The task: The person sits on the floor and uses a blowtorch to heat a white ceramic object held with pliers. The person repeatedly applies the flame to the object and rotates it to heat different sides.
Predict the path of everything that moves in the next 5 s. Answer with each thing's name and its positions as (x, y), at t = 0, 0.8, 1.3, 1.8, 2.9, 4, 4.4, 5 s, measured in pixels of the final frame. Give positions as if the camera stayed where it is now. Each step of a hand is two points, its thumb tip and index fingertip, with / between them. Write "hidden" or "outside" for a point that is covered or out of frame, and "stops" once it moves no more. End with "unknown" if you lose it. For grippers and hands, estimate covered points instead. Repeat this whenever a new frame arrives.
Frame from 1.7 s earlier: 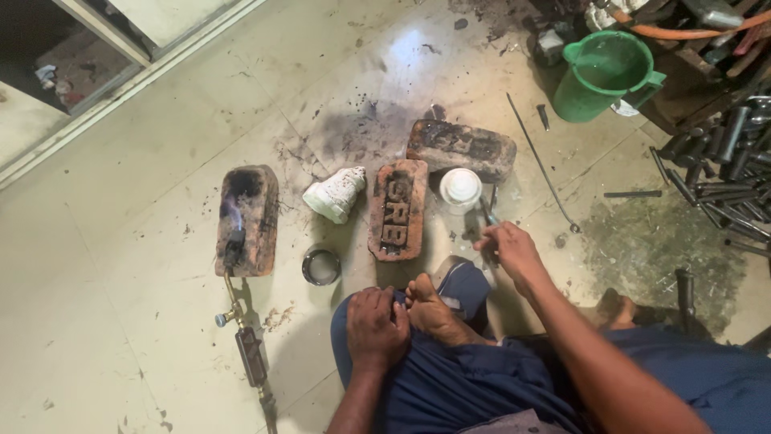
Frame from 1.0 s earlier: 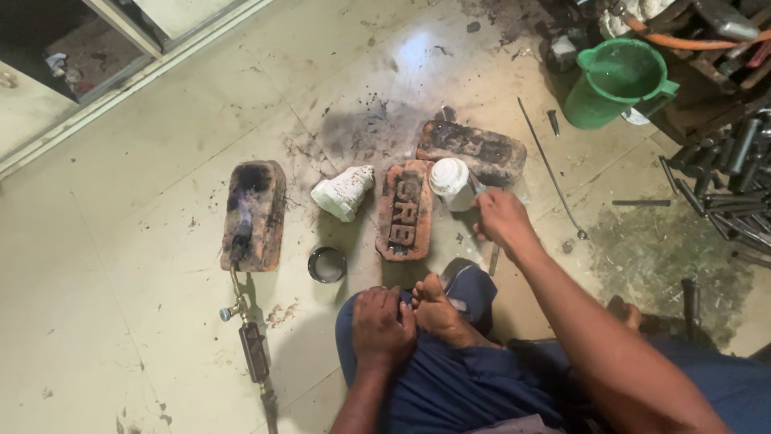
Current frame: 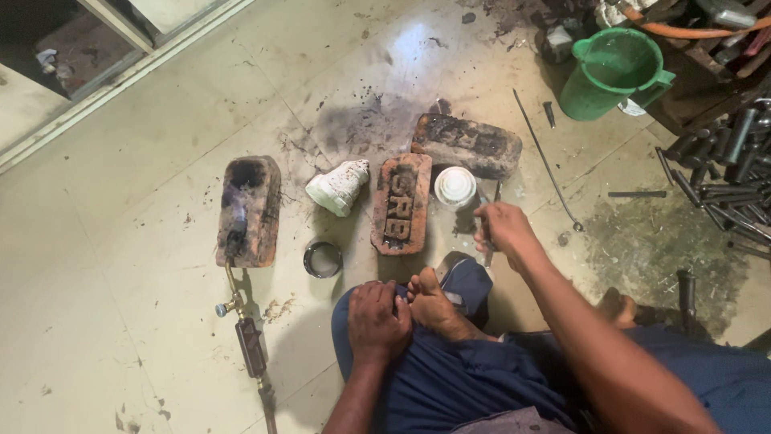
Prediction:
smooth white ceramic piece: (455, 187) (455, 187) (455, 187) (443, 178) (442, 169) (442, 167) (443, 171) (443, 190)
blue-handled pliers: (484, 205) (485, 228) (474, 239) (471, 213) (474, 193) (470, 194) (474, 196) (473, 226)
right hand: (488, 207)/(475, 215) (496, 239)/(481, 244) (481, 252)/(471, 259) (479, 225)/(472, 230) (477, 205)/(476, 211) (469, 205)/(475, 211) (475, 208)/(474, 213) (471, 238)/(480, 238)

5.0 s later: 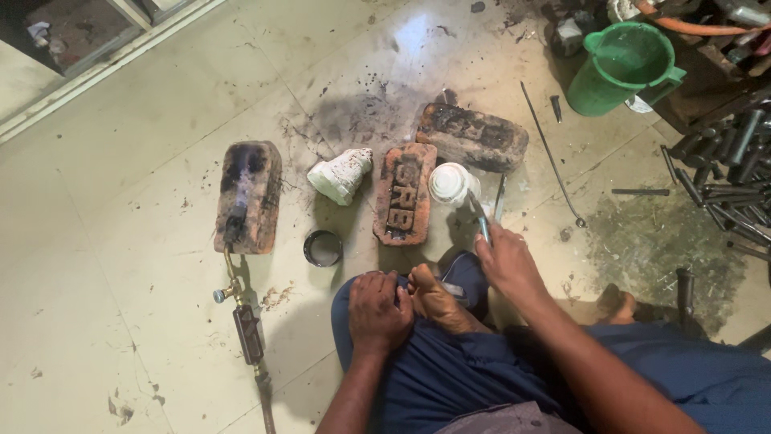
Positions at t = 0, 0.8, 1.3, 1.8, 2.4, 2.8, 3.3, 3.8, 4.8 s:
smooth white ceramic piece: (453, 184) (453, 192) (463, 190) (471, 189) (471, 189) (471, 189) (462, 192) (589, 139) (663, 194)
blue-handled pliers: (482, 222) (464, 220) (484, 200) (503, 234) (493, 215) (481, 215) (476, 214) (586, 234) (664, 304)
left hand: (402, 291)/(394, 272) (405, 291)/(396, 272) (403, 290)/(394, 271) (406, 290)/(397, 272) (405, 287)/(396, 269) (403, 288)/(394, 270) (401, 290)/(392, 271) (409, 298)/(401, 282) outside
right hand: (480, 234)/(488, 234) (465, 232)/(473, 238) (485, 209)/(492, 204) (527, 234)/(511, 243) (496, 224)/(485, 232) (486, 226)/(477, 232) (482, 218)/(473, 235) (590, 263)/(557, 252) (678, 345)/(624, 309)

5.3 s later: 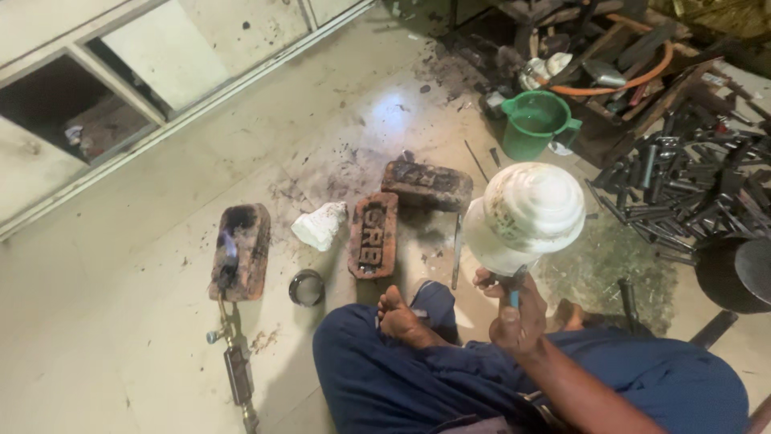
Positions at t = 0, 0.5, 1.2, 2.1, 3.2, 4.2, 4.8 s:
smooth white ceramic piece: (525, 217) (510, 193) (529, 155) (494, 162) (414, 195) (408, 203) (407, 210)
blue-handled pliers: (516, 292) (515, 279) (530, 244) (511, 230) (427, 227) (413, 240) (413, 248)
left hand: (555, 424)/(577, 377) (562, 420)/(585, 374) (498, 415)/(516, 378) (367, 352)/(378, 359) (361, 335)/(371, 344) (358, 329)/(367, 339) (355, 333)/(365, 341)
right hand: (515, 308)/(494, 289) (519, 299)/(492, 281) (527, 268)/(507, 258) (518, 252)/(496, 254) (429, 238)/(426, 245) (411, 248)/(418, 246) (411, 256)/(419, 258)

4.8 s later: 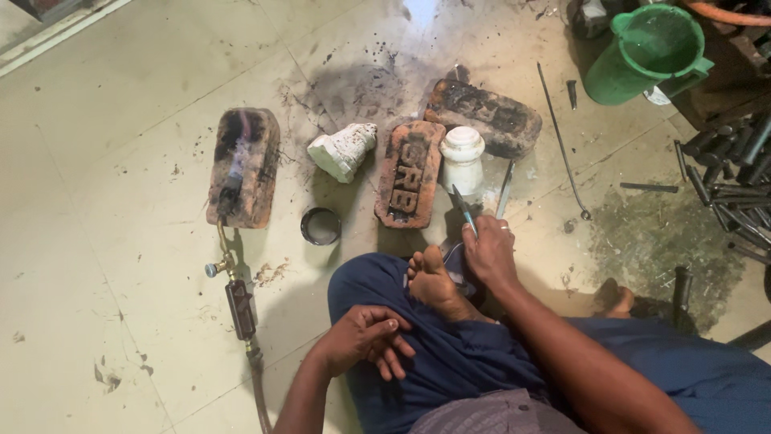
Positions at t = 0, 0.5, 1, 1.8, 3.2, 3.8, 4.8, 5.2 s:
blue-handled pliers: (466, 213) (460, 210) (457, 219) (552, 251) (540, 254) stops
brass blowtorch: (229, 265) (229, 265) (229, 265) (229, 265) (439, 255) (439, 243) stops
right hand: (466, 226)/(474, 228) (458, 225)/(468, 223) (455, 226)/(465, 229) (545, 271)/(559, 258) (427, 296)/(445, 296) (422, 258)/(436, 247) (425, 280)/(441, 274) (424, 272)/(442, 268)

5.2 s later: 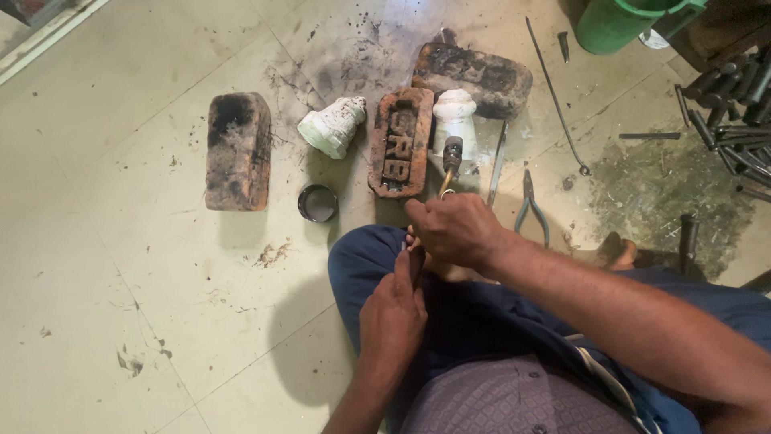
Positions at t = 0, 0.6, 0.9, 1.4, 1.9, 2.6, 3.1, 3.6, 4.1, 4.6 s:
smooth white ceramic piece: (454, 121) (454, 121) (454, 121) (454, 121) (454, 121) (456, 120) (458, 131) (458, 131) (481, 121) (455, 100)
brass blowtorch: (436, 207) (436, 208) (435, 211) (430, 226) (414, 209) (407, 206) (401, 209) (397, 216) (374, 210) (368, 204)
long metal tweezers: (496, 164) (496, 164) (496, 164) (498, 156) (514, 144) (487, 118) (487, 190) (476, 167) (491, 154) (479, 127)
left hand: (417, 289)/(401, 251) (418, 290)/(401, 253) (414, 295)/(398, 256) (411, 286)/(398, 247) (400, 259)/(391, 224) (395, 256)/(385, 220) (390, 258)/(381, 225) (389, 263)/(380, 235) (373, 256)/(362, 231) (370, 251)/(359, 225)
right hand: (411, 223)/(427, 218) (415, 231)/(426, 222) (410, 236)/(412, 208) (488, 191)/(504, 165) (521, 166)/(519, 168) (505, 141)/(491, 123) (513, 203)/(507, 200) (484, 187)/(481, 183) (494, 178)/(493, 168) (491, 138)/(488, 128)

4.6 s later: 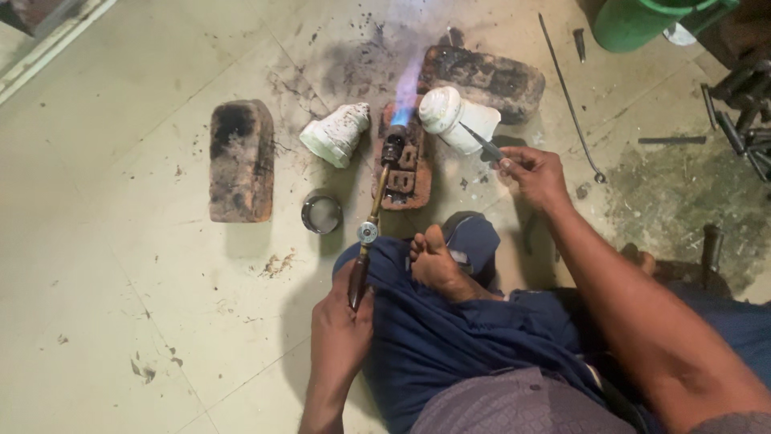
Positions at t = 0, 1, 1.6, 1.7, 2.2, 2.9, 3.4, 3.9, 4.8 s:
smooth white ceramic piece: (459, 119) (464, 125) (458, 127) (458, 127) (457, 130) (469, 146) stops
brass blowtorch: (367, 231) (399, 236) (403, 228) (400, 228) (382, 228) (402, 246) (393, 243) (393, 245) (370, 235)
long metal tweezers: (485, 145) (498, 165) (512, 190) (505, 179) (468, 133) (501, 181) (521, 183) (500, 190) (506, 160)
left hand: (368, 288)/(356, 260) (388, 290)/(380, 258) (391, 281)/(387, 253) (388, 281)/(382, 252) (374, 282)/(363, 254) (386, 300)/(378, 266) (381, 297)/(373, 264) (380, 299)/(374, 265) (370, 288)/(357, 260)
right hand: (498, 157)/(495, 146) (506, 181)/(505, 176) (529, 213)/(532, 200) (521, 202)/(524, 184) (498, 158)/(487, 146) (534, 216)/(523, 189) (541, 216)/(538, 192) (522, 218)/(517, 193) (529, 190)/(523, 166)

